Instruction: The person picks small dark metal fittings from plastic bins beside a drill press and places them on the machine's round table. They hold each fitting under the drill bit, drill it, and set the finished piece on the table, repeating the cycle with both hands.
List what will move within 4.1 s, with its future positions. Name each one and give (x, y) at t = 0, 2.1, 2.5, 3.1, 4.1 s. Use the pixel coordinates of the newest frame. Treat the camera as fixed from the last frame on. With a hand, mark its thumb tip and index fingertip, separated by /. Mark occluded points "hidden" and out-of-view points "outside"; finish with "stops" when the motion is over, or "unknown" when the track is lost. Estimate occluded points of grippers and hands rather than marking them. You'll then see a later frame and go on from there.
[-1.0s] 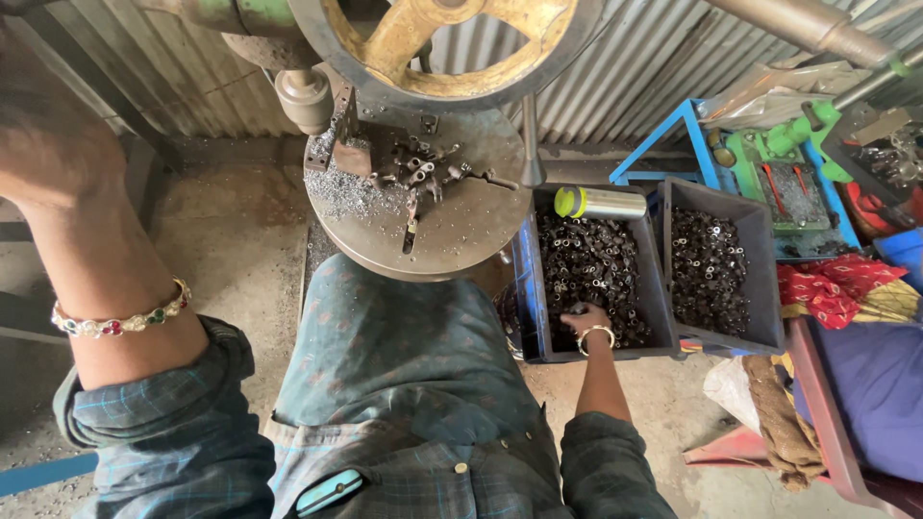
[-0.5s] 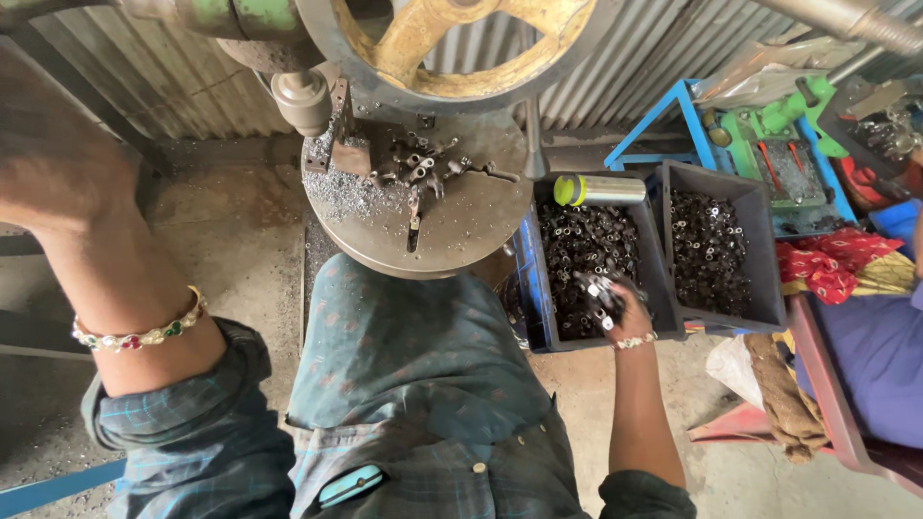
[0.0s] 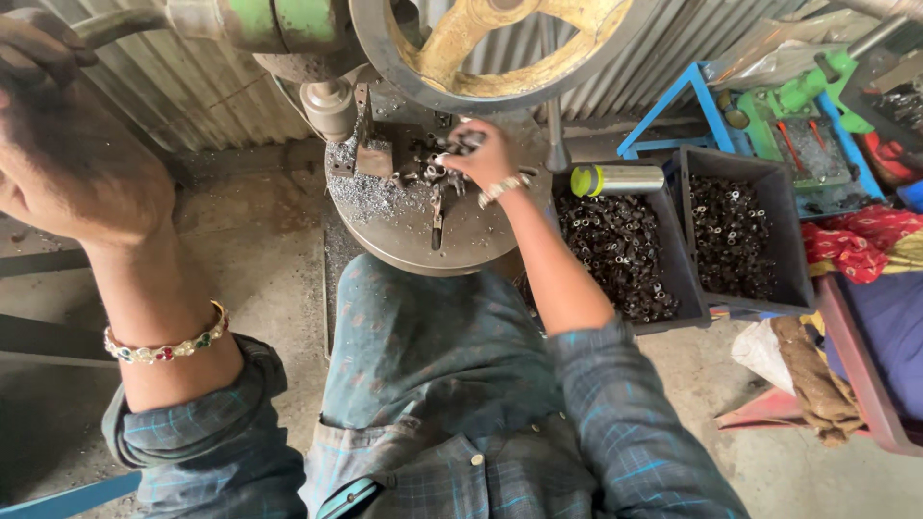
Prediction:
handful of dark metal fittings: hidden hidden hidden (593, 293) (481, 165)
right hand: (442, 159)/(453, 137) (583, 299)/(598, 270) (584, 297)/(588, 275) (594, 291)/(596, 278) (458, 178)/(485, 151)

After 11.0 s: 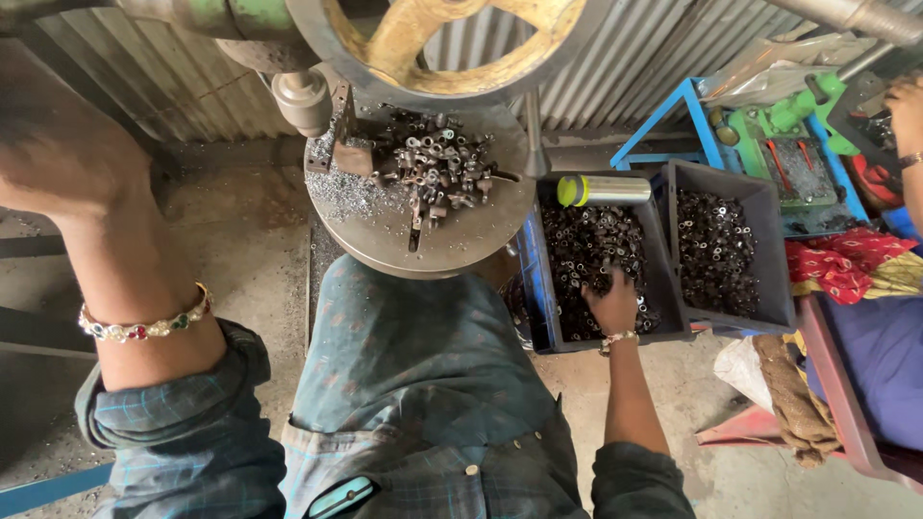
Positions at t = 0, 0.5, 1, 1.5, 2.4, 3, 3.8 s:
handful of dark metal fittings: hidden hidden hidden (591, 287) (584, 298) (554, 257) (428, 146)
left hand: outside/(22, 49) (5, 62)/(41, 39) (9, 65)/(43, 53) (3, 71)/(39, 68) outside outside outside
right hand: (579, 284)/(609, 255) (582, 314)/(581, 269) (583, 307)/(584, 270) (588, 295)/(578, 269) (568, 300)/(579, 278) (552, 268)/(562, 242) (413, 176)/(431, 114)

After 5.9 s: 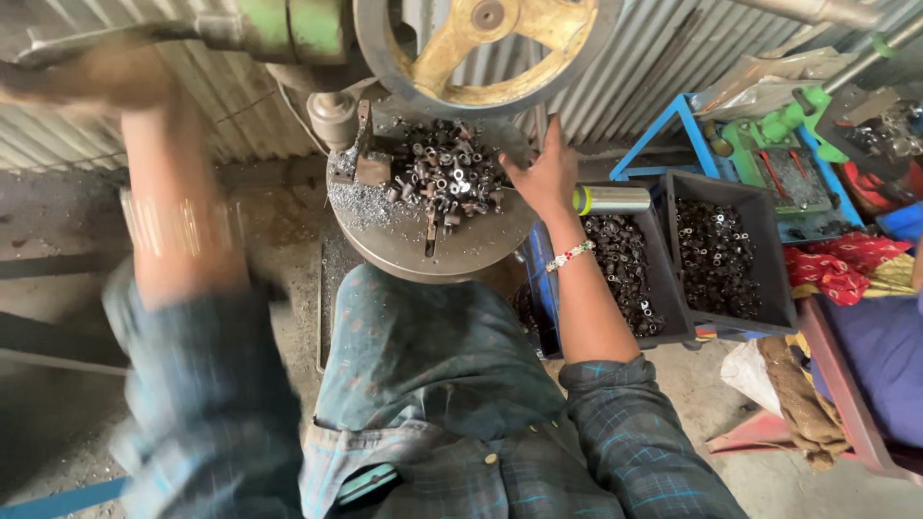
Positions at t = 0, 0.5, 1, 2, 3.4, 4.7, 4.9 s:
steel drill press feed lever: (544, 127) (541, 126) (547, 121) (548, 129) (665, 165) (542, 134) (540, 106)
small dark metal fitting: hidden hidden hidden (289, 192) (323, 157) (316, 163) (312, 159)
left hand: (9, 39)/outside outside unknown
right hand: (500, 156)/(548, 115) (502, 155)/(549, 117) (511, 159)/(548, 140) (510, 161)/(546, 144) (486, 103)/(526, 69) (504, 168)/(545, 143) (504, 167)/(542, 143)

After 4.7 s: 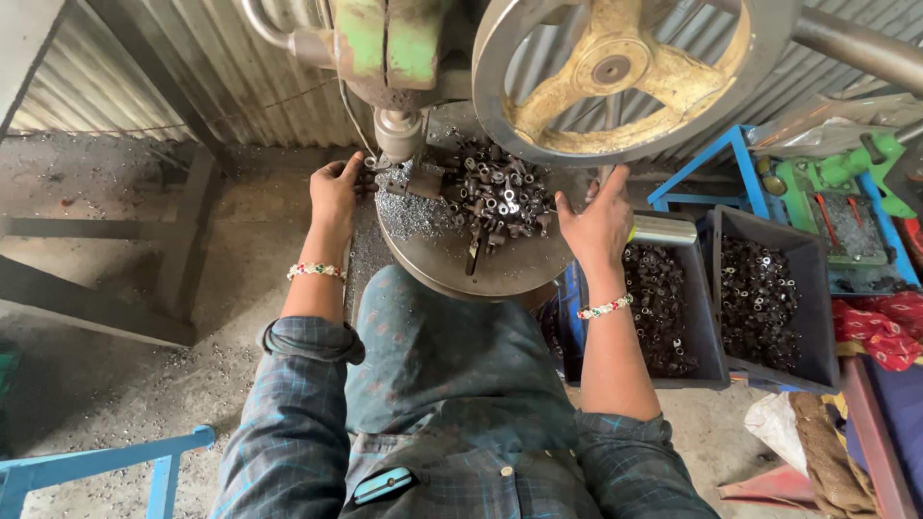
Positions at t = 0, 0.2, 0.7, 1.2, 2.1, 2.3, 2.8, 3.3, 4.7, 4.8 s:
steel drill press feed lever: (607, 167) (608, 139) (745, 232) (791, 198) (608, 160) (608, 161) (608, 164) (766, 215) (611, 127) (610, 131)
small dark metal fitting: hidden hidden hidden hidden (434, 202) (409, 220) (367, 167) (379, 164) stops
left hand: (360, 153)/(365, 167) (363, 151)/(355, 165) (376, 151)/(380, 167) (366, 146)/(372, 156) (440, 224)/(445, 196) (415, 224)/(405, 208) (376, 174)/(363, 159) (371, 160)/(371, 157) (365, 148)/(359, 161) (371, 148)/(366, 162)
right hand: (559, 195)/(607, 175) (559, 193)/(603, 174) (544, 128)/(583, 104) (554, 144)/(595, 120) (565, 194)/(608, 179) (565, 193)/(607, 179) (564, 190)/(606, 174) (542, 146)/(583, 117) (559, 192)/(605, 171) (559, 192)/(602, 175)

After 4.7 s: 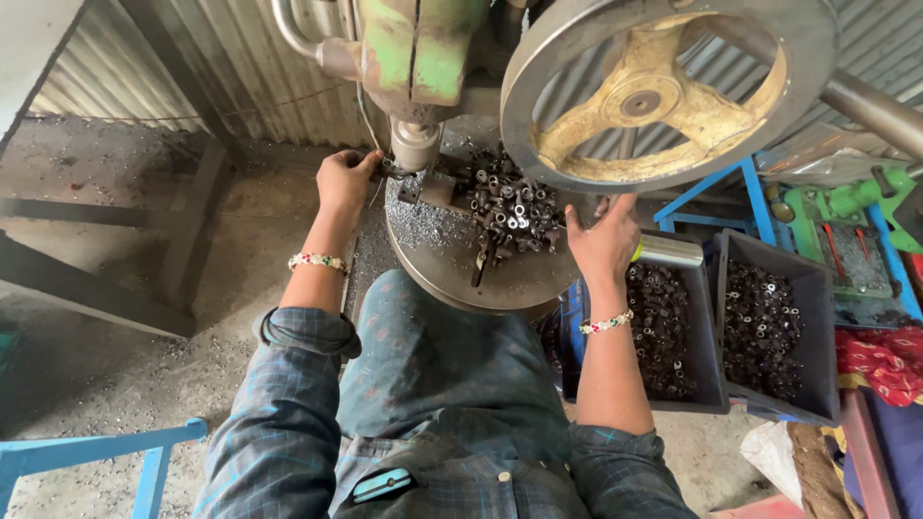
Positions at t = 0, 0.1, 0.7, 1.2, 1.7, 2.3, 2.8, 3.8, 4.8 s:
steel drill press feed lever: (626, 148) (624, 152) (682, 256) (613, 205) (617, 191) (615, 183) (616, 175) (623, 151) (683, 253)
small dark metal fitting: (388, 167) (389, 168) (388, 163) (383, 172) (284, 125) hidden hidden hidden hidden
small dark metal fitting: hidden hidden hidden hidden hidden (493, 239) (428, 251) (383, 173) (389, 167)
left hand: (379, 154)/(371, 167) (385, 154)/(379, 167) (391, 154)/(395, 164) (367, 149)/(373, 165) (255, 118)/(275, 131) (509, 261)/(499, 245) (440, 247)/(435, 226) (375, 167)/(374, 171) (389, 160)/(390, 166)
right hand: (570, 210)/(617, 192) (570, 209)/(613, 196) (568, 107)/(606, 86) (578, 217)/(627, 190) (576, 212)/(625, 191) (574, 202)/(625, 179) (573, 202)/(618, 183) (575, 201)/(611, 191) (580, 103)/(618, 87)

